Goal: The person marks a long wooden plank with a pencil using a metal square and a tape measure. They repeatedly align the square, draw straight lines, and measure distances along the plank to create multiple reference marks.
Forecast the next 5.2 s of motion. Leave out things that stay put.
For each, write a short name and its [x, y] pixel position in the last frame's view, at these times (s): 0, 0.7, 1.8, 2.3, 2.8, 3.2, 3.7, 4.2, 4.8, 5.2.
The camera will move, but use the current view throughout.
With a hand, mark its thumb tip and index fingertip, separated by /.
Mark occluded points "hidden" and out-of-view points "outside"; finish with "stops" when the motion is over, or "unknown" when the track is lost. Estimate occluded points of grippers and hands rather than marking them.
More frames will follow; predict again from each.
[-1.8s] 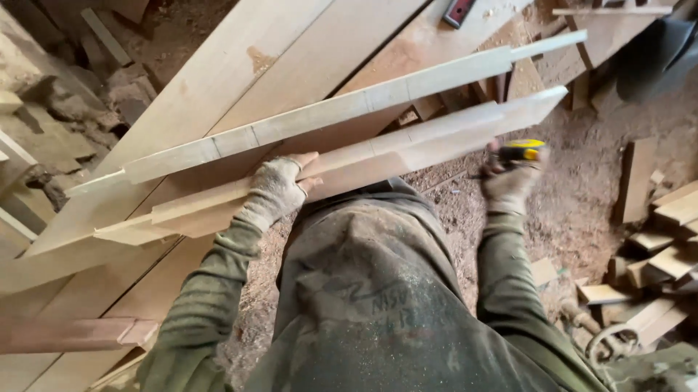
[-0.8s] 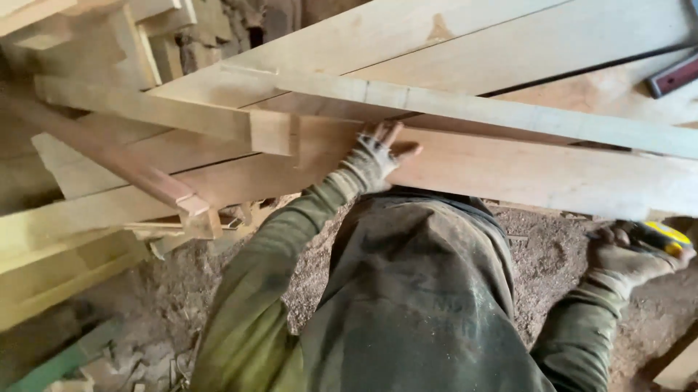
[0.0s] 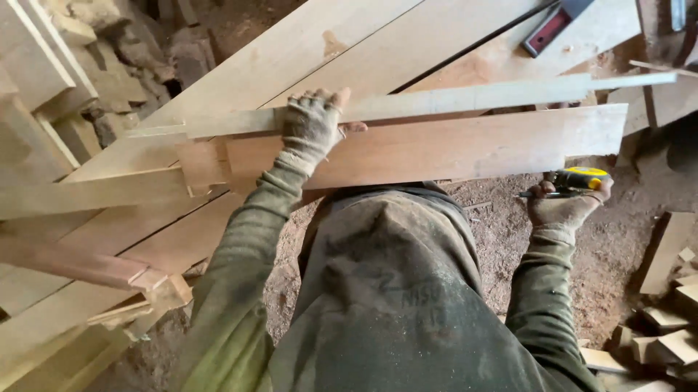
pale tenoned plank with pencil marks: [393, 106] [415, 98] [378, 109] stops
narrow pale wooden beam: [82, 196] [82, 196] [82, 196] [55, 193] [85, 206] [131, 208] stops
yellow and black tape measure: [579, 179] [583, 174] [575, 173] [569, 175] [555, 177] [540, 194] [414, 195] [437, 217] [348, 180] [358, 161]
dark marking pen: [543, 195] [550, 186] [530, 171] [534, 189] [516, 195] [500, 197] [473, 200] [480, 205] [629, 120] [624, 108]
left hand: [369, 134]/[337, 90] [363, 123]/[340, 91] [214, 191]/[167, 162] [217, 200]/[188, 197] [199, 194]/[194, 201] [379, 198]/[375, 183] [392, 187]/[410, 159] [440, 201]/[437, 190] [377, 135]/[346, 151] [380, 116]/[354, 133]
right hand: [609, 177]/[570, 175] [619, 177]/[572, 169] [598, 170]/[567, 173] [594, 173]/[563, 168] [583, 173]/[549, 172] [509, 207]/[525, 193] [455, 196]/[454, 166] [460, 202]/[453, 193] [598, 101]/[593, 104] [586, 92]/[594, 97]

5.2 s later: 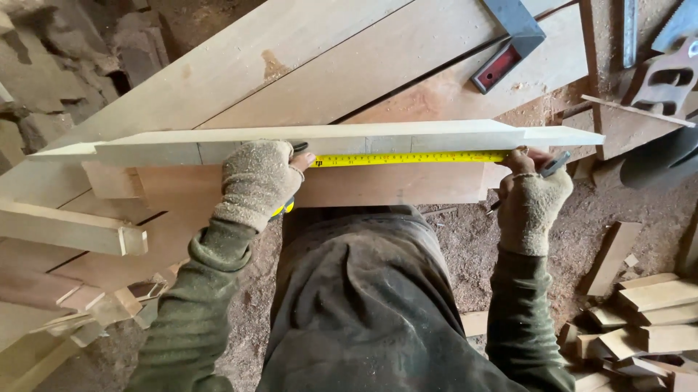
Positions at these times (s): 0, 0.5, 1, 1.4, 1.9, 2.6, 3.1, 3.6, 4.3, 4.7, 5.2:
yellow and black tape measure: [281, 207] [282, 206] [251, 201] [243, 198] [236, 198] stops
dark marking pen: [545, 172] [546, 165] [518, 166] [508, 163] [504, 161] [506, 162] [528, 186] [529, 170] [475, 138] [469, 139] [467, 140]
left hand: [309, 155]/[283, 171] [315, 156]/[287, 166] [290, 155]/[254, 172] [280, 146]/[254, 171] [274, 146]/[254, 169] [278, 146]/[255, 167] [279, 148]/[255, 168] [280, 150]/[246, 170] stops
right hand: [512, 150]/[519, 156] [519, 146]/[523, 150] [487, 145]/[494, 147] [475, 143]/[482, 148] [471, 146]/[475, 150] [474, 151]/[477, 154] [505, 160]/[508, 156] [495, 159]/[500, 150] [420, 137]/[417, 137] [424, 138]/[422, 136] [417, 141]/[413, 136]

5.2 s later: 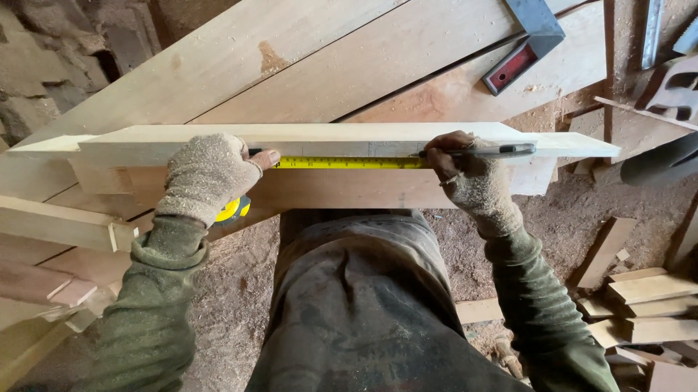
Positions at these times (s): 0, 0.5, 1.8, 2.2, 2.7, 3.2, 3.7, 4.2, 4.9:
yellow and black tape measure: [232, 208] [235, 209] [235, 209] [235, 209] [233, 210] [233, 208] [178, 245] [88, 235] [44, 209]
dark marking pen: [480, 150] [506, 157] [445, 162] [444, 162] [444, 162] [443, 187] [398, 226] [304, 207] [266, 199]
left hand: [277, 155]/[247, 175] [275, 155]/[247, 174] [269, 152]/[246, 168] [269, 153]/[246, 170] [267, 154]/[243, 171] [271, 154]/[243, 170] [224, 190]/[194, 207] [130, 176]/[106, 196] [92, 152]/[70, 170]
right hand: [426, 148]/[422, 143] [461, 135]/[456, 130] [399, 148]/[391, 142] [397, 143]/[392, 139] [394, 145]/[406, 127] [418, 171]/[419, 152] [387, 207]/[380, 194] [298, 188]/[285, 177] [258, 178]/[250, 168]

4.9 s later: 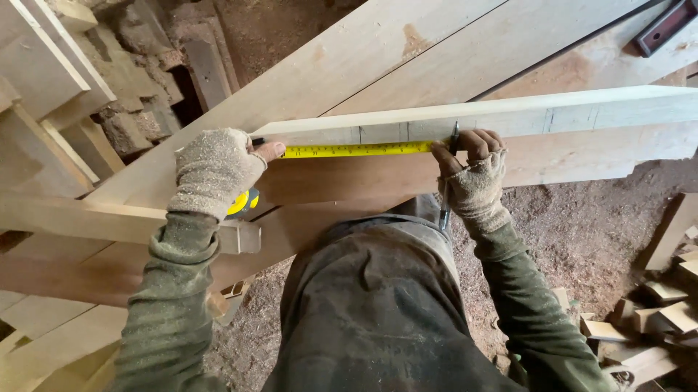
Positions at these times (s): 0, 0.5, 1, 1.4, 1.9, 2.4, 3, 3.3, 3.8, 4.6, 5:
yellow and black tape measure: [243, 201] [226, 198] [226, 195] [225, 196] [225, 196] [226, 198] [224, 197] [228, 198] stops
dark marking pen: [449, 176] [439, 172] [439, 170] [438, 170] [438, 170] [439, 170] [439, 170] [468, 185] [472, 150] [466, 151] [467, 153]
left hand: [285, 142]/[251, 165] [276, 142]/[242, 165] stops
right hand: [438, 156]/[432, 146] [433, 158]/[422, 139] [436, 154]/[422, 140] [436, 157]/[423, 141] [433, 157]/[421, 137] [433, 160]/[421, 138] [432, 156]/[420, 139] [448, 162]/[438, 139] [425, 125]/[419, 128] [419, 139]/[408, 126] [413, 139]/[416, 124]

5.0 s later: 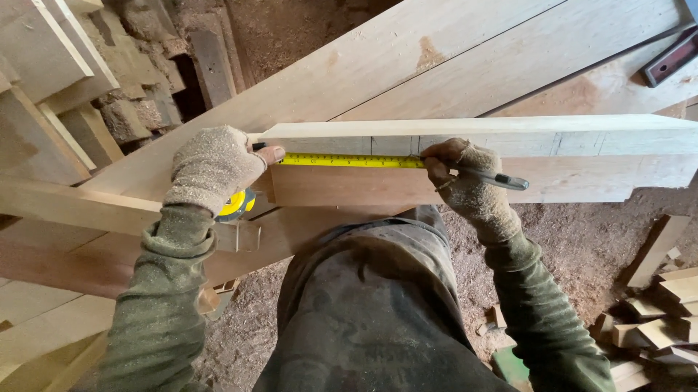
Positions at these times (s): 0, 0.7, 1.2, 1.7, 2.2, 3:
dark marking pen: [477, 173] [465, 196] [459, 192] [457, 189] [459, 186] [444, 156]
right hand: [424, 155]/[428, 140] [439, 172]/[436, 159] [451, 182]/[443, 163] [453, 170]/[442, 155] [451, 170]/[440, 155] [398, 148]/[390, 150]

